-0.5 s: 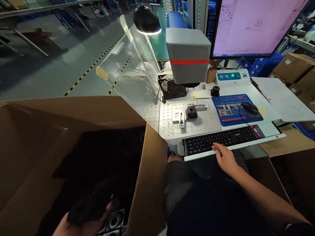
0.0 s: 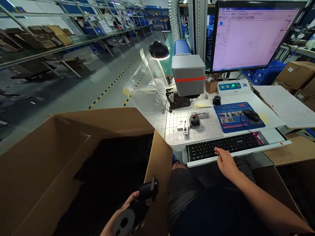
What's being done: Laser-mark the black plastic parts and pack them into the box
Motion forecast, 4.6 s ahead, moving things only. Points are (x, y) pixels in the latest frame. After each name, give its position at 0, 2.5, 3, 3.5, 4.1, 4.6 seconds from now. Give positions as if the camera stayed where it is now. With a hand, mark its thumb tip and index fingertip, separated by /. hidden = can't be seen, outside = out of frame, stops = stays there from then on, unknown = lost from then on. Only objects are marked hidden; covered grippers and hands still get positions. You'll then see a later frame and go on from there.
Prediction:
black plastic part: (195, 121) outside outside hidden hidden hidden
black plastic part: hidden hidden hidden (234, 182) (216, 175) (196, 122)
black plastic part: hidden hidden hidden (216, 195) (186, 215) (142, 183)
right hand: (220, 157)/(214, 149) outside outside unknown

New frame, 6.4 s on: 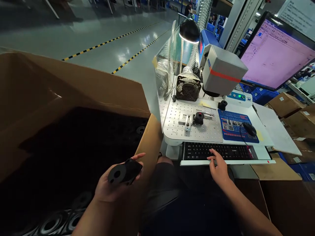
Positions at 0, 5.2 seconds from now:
black plastic part: (125, 173) (199, 120)
right hand: (213, 160)/(211, 149) (197, 124)/(200, 115)

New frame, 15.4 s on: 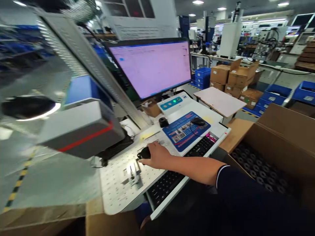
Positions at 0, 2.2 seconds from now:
right hand: (140, 163)/(146, 149) (222, 159)/(219, 151)

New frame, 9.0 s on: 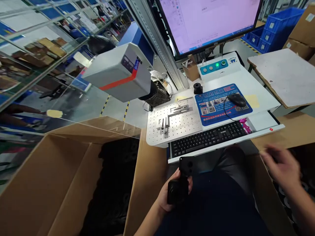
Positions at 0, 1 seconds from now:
black plastic part: (186, 167) (172, 118)
black plastic part: (177, 191) (117, 208)
left hand: (182, 171)/(185, 177) (110, 195)/(128, 181)
right hand: (263, 157)/(267, 148) (171, 122)/(172, 112)

